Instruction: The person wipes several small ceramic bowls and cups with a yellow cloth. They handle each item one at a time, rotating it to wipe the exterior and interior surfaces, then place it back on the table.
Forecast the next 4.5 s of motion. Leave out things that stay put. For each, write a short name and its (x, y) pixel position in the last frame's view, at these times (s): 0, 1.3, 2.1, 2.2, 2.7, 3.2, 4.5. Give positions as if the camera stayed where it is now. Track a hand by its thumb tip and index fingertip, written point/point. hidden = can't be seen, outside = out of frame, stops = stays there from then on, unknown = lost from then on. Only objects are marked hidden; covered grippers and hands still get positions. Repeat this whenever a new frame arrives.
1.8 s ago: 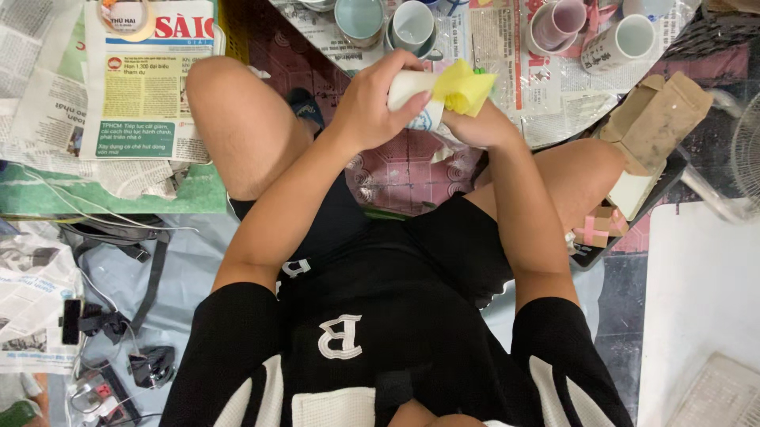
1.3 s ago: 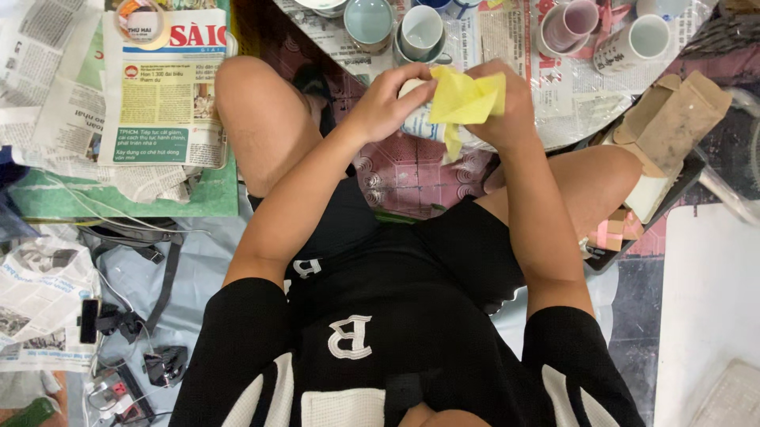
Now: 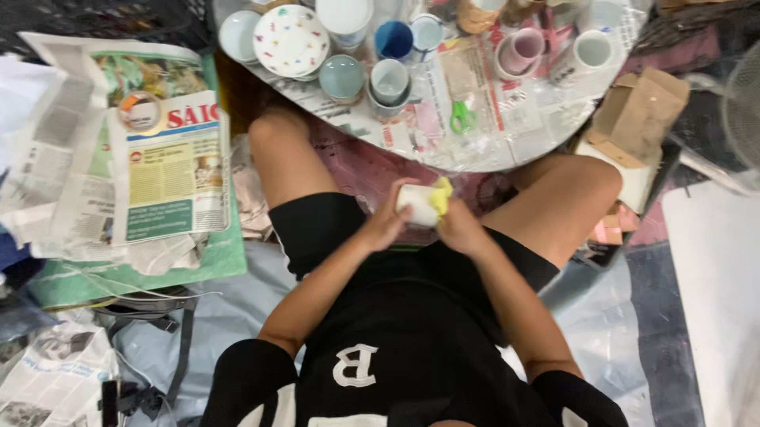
white cup with blue emblem: (418, 205) (399, 254) (392, 249) (394, 250) (416, 218) (395, 219) (403, 215)
yellow cloth: (442, 197) (419, 247) (416, 240) (422, 244) (438, 227) (411, 219) (424, 212)
left hand: (412, 199)/(415, 181) (381, 238)/(399, 223) (375, 266)/(388, 219) (376, 270)/(388, 216) (356, 201)/(397, 209) (385, 202)/(397, 214) (393, 220)/(397, 192)
right hand: (437, 216)/(421, 203) (420, 269)/(400, 255) (398, 257)/(386, 241) (402, 251)/(389, 236) (416, 235)/(413, 211) (400, 232)/(388, 221) (408, 223)/(401, 210)

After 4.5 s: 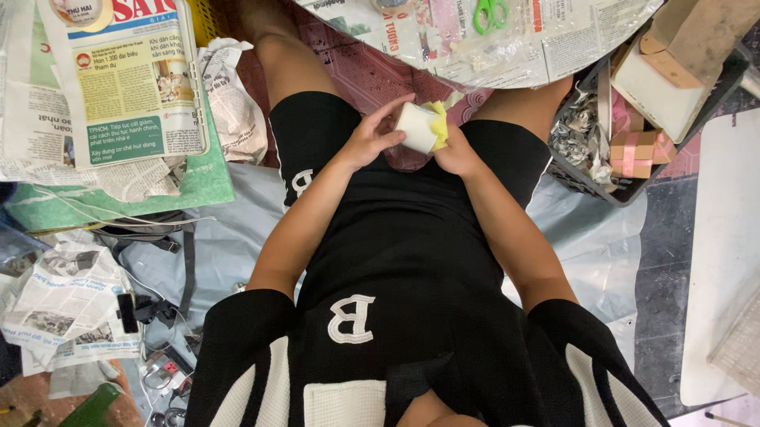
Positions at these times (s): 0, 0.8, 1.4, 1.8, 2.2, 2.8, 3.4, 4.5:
yellow cloth: (439, 125) (428, 130) (437, 127) (419, 134) (426, 128) (429, 125) (434, 126) (436, 126)
left hand: (405, 134)/(410, 99) (399, 119)/(406, 115) (402, 151)/(412, 106) (393, 106)/(406, 111) (404, 121)/(409, 111) (394, 106)/(406, 104) (404, 133)/(412, 102) (403, 146)/(413, 103)
right hand: (420, 138)/(413, 121) (417, 148)/(402, 134) (420, 139)/(411, 125) (411, 151)/(399, 136) (415, 144)/(403, 130) (417, 141)/(405, 126) stops

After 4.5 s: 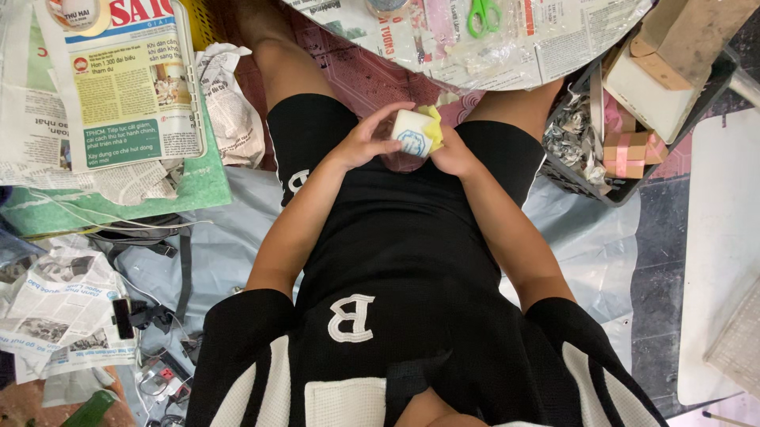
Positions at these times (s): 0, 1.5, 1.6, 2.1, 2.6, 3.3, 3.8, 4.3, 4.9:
white cup with blue emblem: (412, 133) (409, 133) (412, 134) (419, 138) (394, 106) outside outside outside outside
yellow cloth: (433, 128) (431, 127) (434, 128) (444, 127) (505, 136) (486, 154) stops
left hand: (401, 148)/(411, 106) (401, 135)/(406, 115) (403, 144)/(409, 111) (410, 162)/(407, 118) (401, 141)/(404, 74) (469, 21)/outside outside outside outside
right hand: (418, 139)/(407, 129) (415, 143)/(405, 133) (418, 140)/(408, 131) (428, 138)/(417, 125) (519, 123)/(511, 112) (500, 144)/(493, 135) (502, 139)/(491, 136) (501, 147)/(488, 143) (522, 142)/(517, 129)

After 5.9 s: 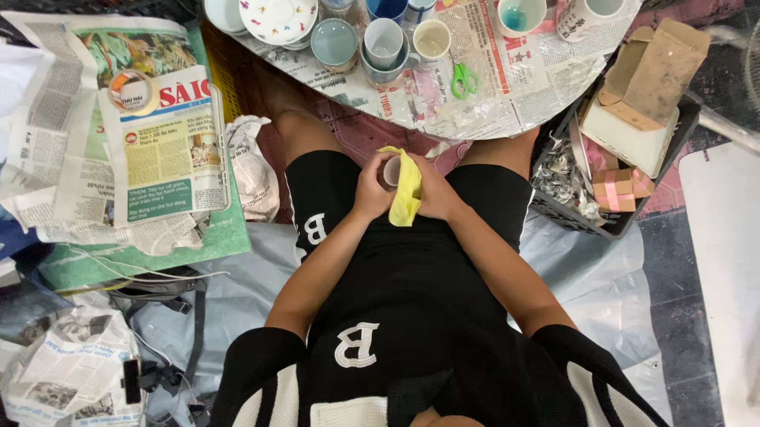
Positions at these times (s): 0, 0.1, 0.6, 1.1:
yellow cloth: (406, 190) (403, 189) (389, 172) (420, 202)
left hand: (411, 183)/(397, 155) (409, 182)/(391, 159) (401, 174)/(380, 153) (413, 196)/(411, 163)
right hand: (397, 202)/(403, 153) (393, 205)/(397, 153) (388, 202)/(392, 144) (402, 204)/(398, 179)

